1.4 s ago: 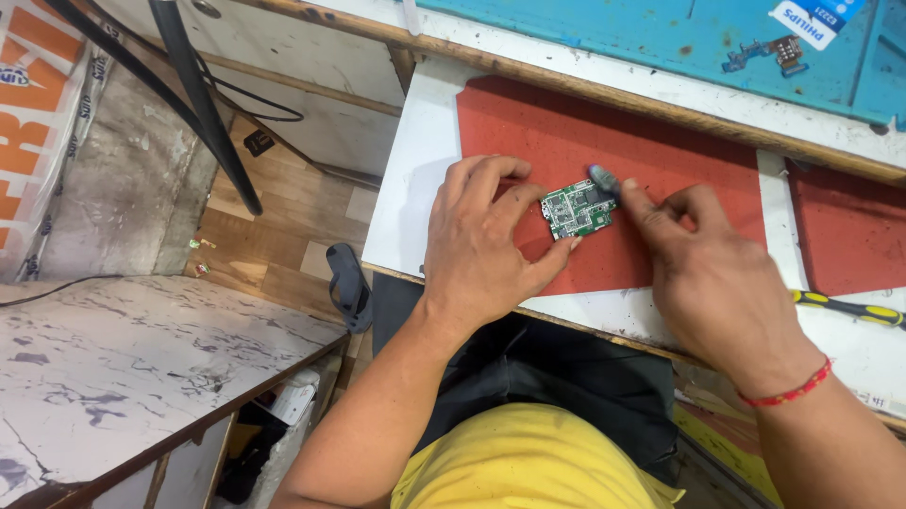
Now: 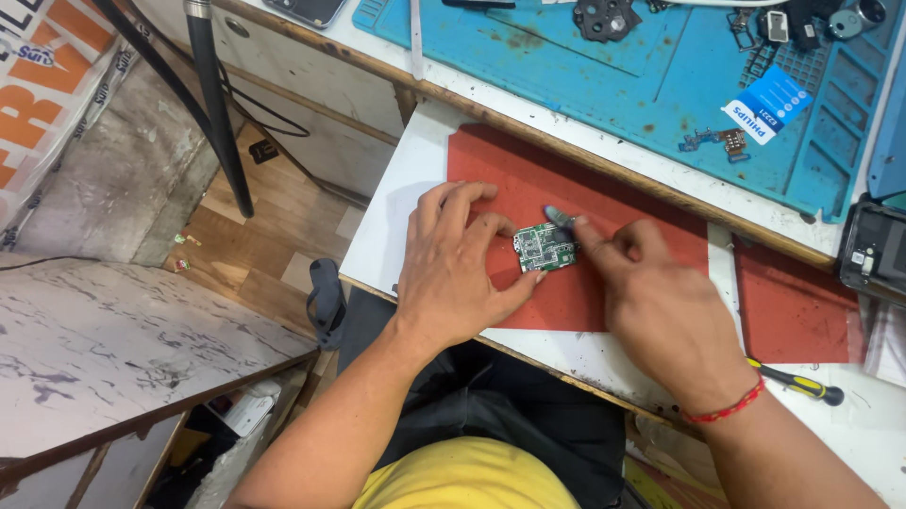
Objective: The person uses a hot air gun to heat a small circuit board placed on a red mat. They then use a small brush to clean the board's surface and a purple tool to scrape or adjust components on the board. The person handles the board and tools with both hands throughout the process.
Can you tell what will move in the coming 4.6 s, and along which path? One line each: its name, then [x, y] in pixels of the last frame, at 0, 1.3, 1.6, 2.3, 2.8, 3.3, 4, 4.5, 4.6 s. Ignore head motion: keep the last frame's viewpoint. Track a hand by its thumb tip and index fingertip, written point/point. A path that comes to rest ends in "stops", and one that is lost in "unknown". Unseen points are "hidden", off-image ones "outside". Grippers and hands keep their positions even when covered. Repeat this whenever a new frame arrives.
purple toothbrush: [562, 221] [555, 251] [524, 245] [527, 233] [531, 253] [532, 247] [543, 252] [557, 240] [565, 235]
left hand: [532, 279]/[505, 237] [535, 276]/[511, 219] [530, 281]/[513, 216] [525, 282]/[510, 223] [525, 281]/[513, 234] [527, 280]/[513, 228] [527, 284]/[513, 236] stops
right hand: [617, 280]/[572, 224] [614, 302]/[573, 240] [586, 312]/[548, 247] [581, 308]/[553, 242] [589, 311]/[563, 244] [584, 311]/[558, 244] [592, 315]/[566, 250] [588, 318]/[563, 255] [594, 310]/[572, 250]

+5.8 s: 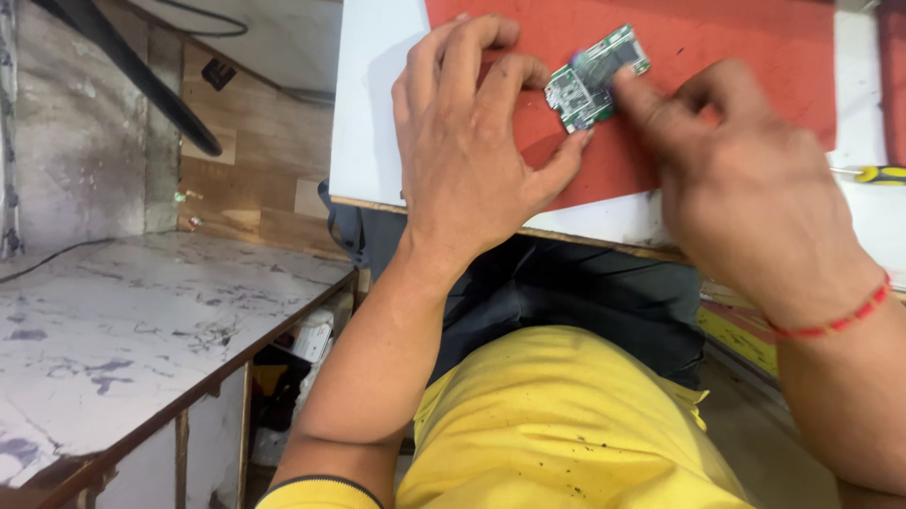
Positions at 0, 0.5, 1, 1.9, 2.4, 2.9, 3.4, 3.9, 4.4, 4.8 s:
purple toothbrush: [602, 71] [614, 54] [581, 97] [589, 102] [580, 88] [594, 87] [589, 91] [594, 42] [597, 72] [597, 77]
left hand: [576, 138]/[539, 87] [575, 136]/[539, 84] [576, 136]/[538, 82] [573, 144]/[533, 90] [571, 140]/[530, 89] [568, 142]/[527, 89] [570, 139]/[530, 86] [568, 133]/[526, 70] [564, 132]/[531, 65] [567, 133]/[534, 70]
right hand: [667, 150]/[618, 86] [670, 130]/[633, 67] [673, 142]/[624, 80] [670, 163]/[619, 107] [665, 137]/[619, 71] [684, 142]/[629, 73] [684, 154]/[632, 82] [671, 109]/[625, 46] [692, 125]/[629, 61] [701, 120]/[646, 55]

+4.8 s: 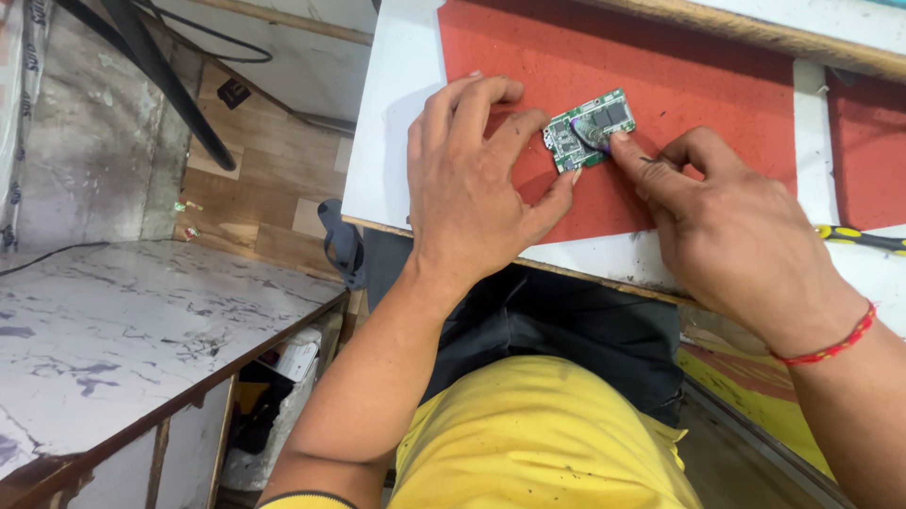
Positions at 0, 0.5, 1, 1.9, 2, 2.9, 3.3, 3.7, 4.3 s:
small green circuit board: [589, 130] [587, 129] [588, 136] [581, 137] [583, 126] [568, 114] [568, 114] [568, 114] [569, 132]
purple toothbrush: [593, 136] [578, 153] [570, 142] [595, 121] [569, 138] [560, 137] [582, 211] [576, 196] [521, 154]
left hand: [565, 182]/[540, 126] [564, 180]/[532, 105] [565, 191]/[530, 144] [561, 188]/[528, 132] [560, 182]/[531, 127] [592, 139]/[622, 146] [608, 179]/[610, 229] [554, 222]/[571, 199] [514, 194]/[513, 174]
right hand: [680, 181]/[635, 123] [666, 209]/[614, 151] [655, 186]/[607, 129] [663, 186]/[611, 122] [672, 192]/[604, 131] [596, 189]/[609, 125] [644, 162]/[622, 122] [649, 137]/[613, 122] [589, 165]/[600, 97]

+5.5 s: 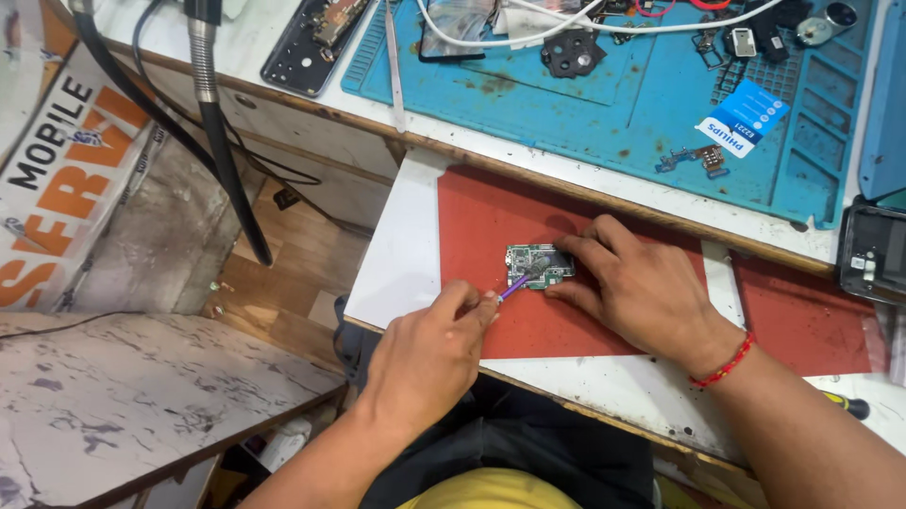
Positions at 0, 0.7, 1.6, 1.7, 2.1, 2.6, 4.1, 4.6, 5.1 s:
purple toothbrush: [507, 293] [504, 309] [499, 278] [521, 287] [526, 287] [521, 285] [512, 291] [506, 305] [496, 283]
left hand: [481, 303]/[486, 297] [472, 313]/[481, 301] [486, 300]/[490, 290] [500, 303]/[504, 297] [503, 300]/[507, 291] [500, 307]/[505, 295] [486, 316]/[499, 293] [479, 318]/[484, 307] [477, 304]/[477, 288]
right hand: [553, 294]/[563, 242] [552, 298]/[560, 247] [577, 282]/[572, 245] [576, 281]/[572, 243] [578, 280]/[578, 246] [578, 278]/[577, 244] [577, 281]/[574, 246] [576, 278]/[572, 246] [573, 274]/[562, 237]

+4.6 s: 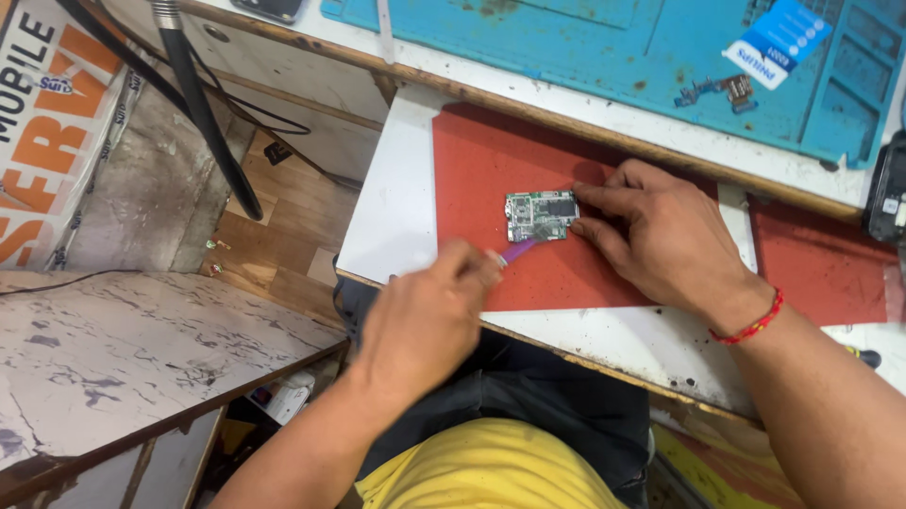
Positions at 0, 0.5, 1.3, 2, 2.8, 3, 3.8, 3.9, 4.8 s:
purple toothbrush: [510, 256] [499, 232] [505, 256] [496, 244] [487, 226] [501, 243] [472, 218] [494, 247] [478, 224]
left hand: [481, 269]/[486, 258] [478, 255]/[478, 239] [467, 276]/[478, 261] [476, 259]/[481, 255] [472, 260]/[478, 250] [481, 264]/[486, 258] [466, 259]/[473, 247] [468, 259]/[477, 246] [468, 258]/[471, 250]
right hand: [583, 228]/[580, 193] [581, 223]/[570, 184] [565, 240]/[568, 187] [570, 240]/[567, 189] [579, 231]/[570, 193] stops

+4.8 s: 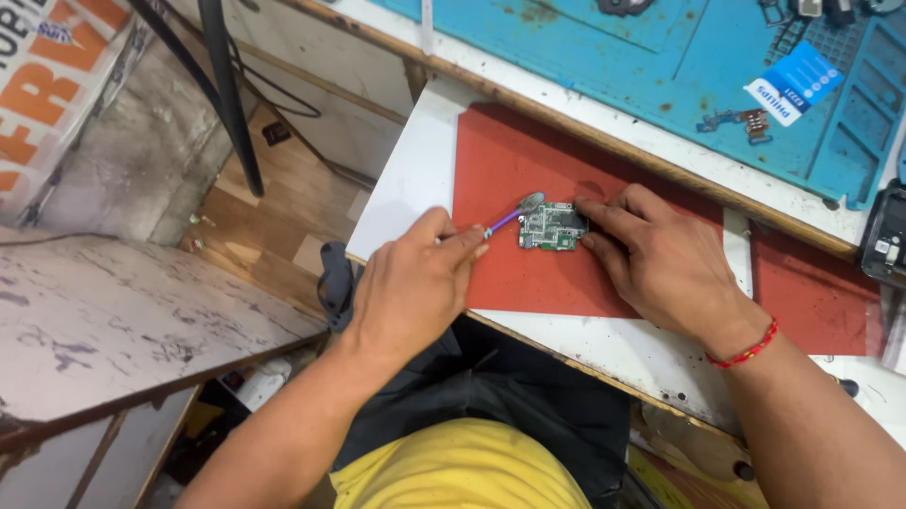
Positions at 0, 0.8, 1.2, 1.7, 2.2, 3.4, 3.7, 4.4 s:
purple toothbrush: [495, 226] [517, 252] [504, 237] [512, 244] [533, 260] [499, 245] [532, 252] [527, 251]
left hand: [483, 259]/[485, 252] [475, 270]/[496, 244] [474, 266]/[498, 243] [486, 264]/[504, 245] [497, 265]/[513, 251] [469, 246]/[491, 239] [498, 262]/[516, 249] [491, 264]/[503, 253]

